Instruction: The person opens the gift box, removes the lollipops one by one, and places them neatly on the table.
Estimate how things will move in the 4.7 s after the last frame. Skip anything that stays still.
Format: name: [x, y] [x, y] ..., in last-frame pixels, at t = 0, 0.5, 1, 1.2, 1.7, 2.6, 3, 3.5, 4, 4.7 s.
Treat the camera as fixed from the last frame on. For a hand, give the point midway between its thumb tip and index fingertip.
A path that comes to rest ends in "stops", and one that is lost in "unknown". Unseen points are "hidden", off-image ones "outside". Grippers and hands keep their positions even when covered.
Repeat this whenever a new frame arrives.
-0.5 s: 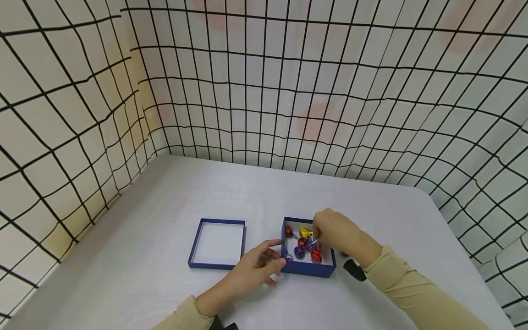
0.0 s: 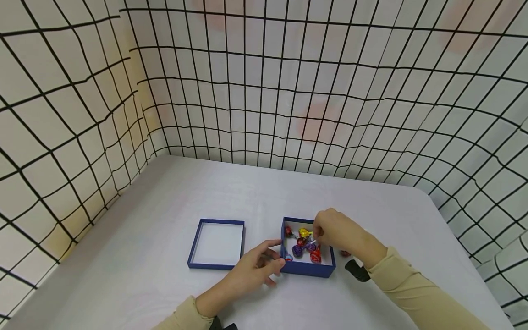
purple lollipop with white stick: [299, 250] [298, 249] [300, 245] [301, 243] [312, 243] [339, 245] [347, 249] [351, 254] [351, 263] [351, 264]
right hand: [320, 242] [319, 241] [321, 240] [324, 238] [337, 239] [363, 245] [371, 249] [377, 254] [374, 263] [373, 265]

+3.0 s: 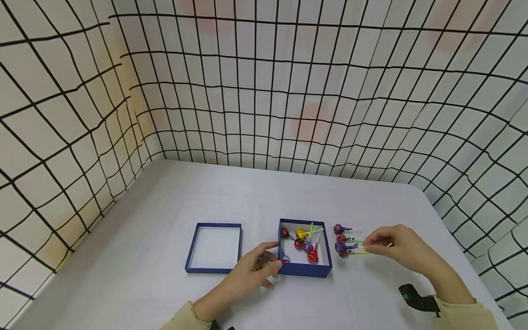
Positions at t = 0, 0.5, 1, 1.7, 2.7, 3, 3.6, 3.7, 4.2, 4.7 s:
purple lollipop with white stick: [342, 248] [347, 253] [347, 262] stops
right hand: [366, 247] [372, 252] [370, 261] [369, 263] [352, 236] [337, 228] [317, 225] [317, 225] [315, 228] [317, 234]

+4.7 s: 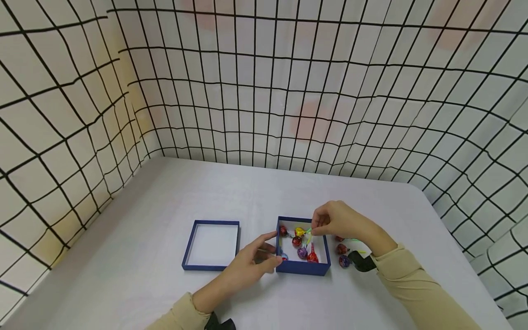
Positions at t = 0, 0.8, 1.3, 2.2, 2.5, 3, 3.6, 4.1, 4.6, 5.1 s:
purple lollipop with yellow stick: [303, 252] [301, 251] [301, 248] [319, 248] [331, 249] [344, 256] [350, 272] stops
right hand: [316, 232] [315, 235] [319, 235] [346, 238] [358, 244] [372, 250] [378, 268] stops

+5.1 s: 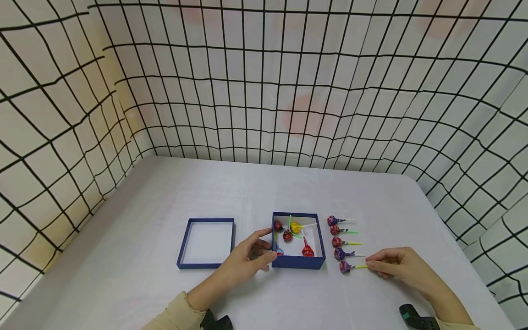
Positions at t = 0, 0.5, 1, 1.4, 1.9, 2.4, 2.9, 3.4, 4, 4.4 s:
dark red lollipop with green stick: [288, 236] [288, 236] [288, 236] [288, 236] [288, 236] [287, 236] [285, 232] [304, 221] [336, 217] [354, 217]
right hand: [369, 261] [372, 258] [352, 227] [318, 217] [297, 216] [294, 218] [301, 217] [327, 209] [364, 210] [380, 215]

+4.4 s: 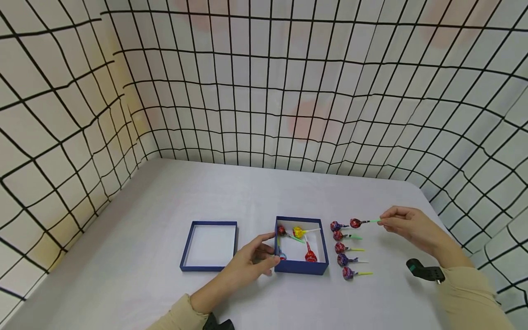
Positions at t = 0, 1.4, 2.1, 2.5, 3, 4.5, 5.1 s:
dark red lollipop with green stick: [357, 223] [373, 230] stops
right hand: [383, 221] [395, 229] [394, 230] [391, 225] [374, 217] [319, 231] [318, 231]

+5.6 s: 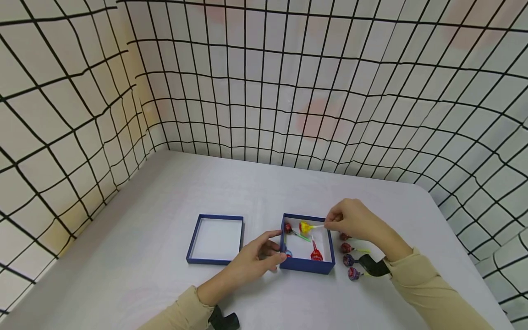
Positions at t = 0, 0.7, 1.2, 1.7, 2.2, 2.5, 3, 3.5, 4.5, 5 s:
yellow lollipop with white stick: [306, 227] [332, 226] [368, 231] [382, 240] [382, 243] [381, 242] [380, 242] [380, 242] [380, 242] hidden
right hand: [328, 228] [359, 229] [394, 237] [409, 246] [404, 247] [404, 244] [404, 242] [411, 236] [361, 218] [335, 220]

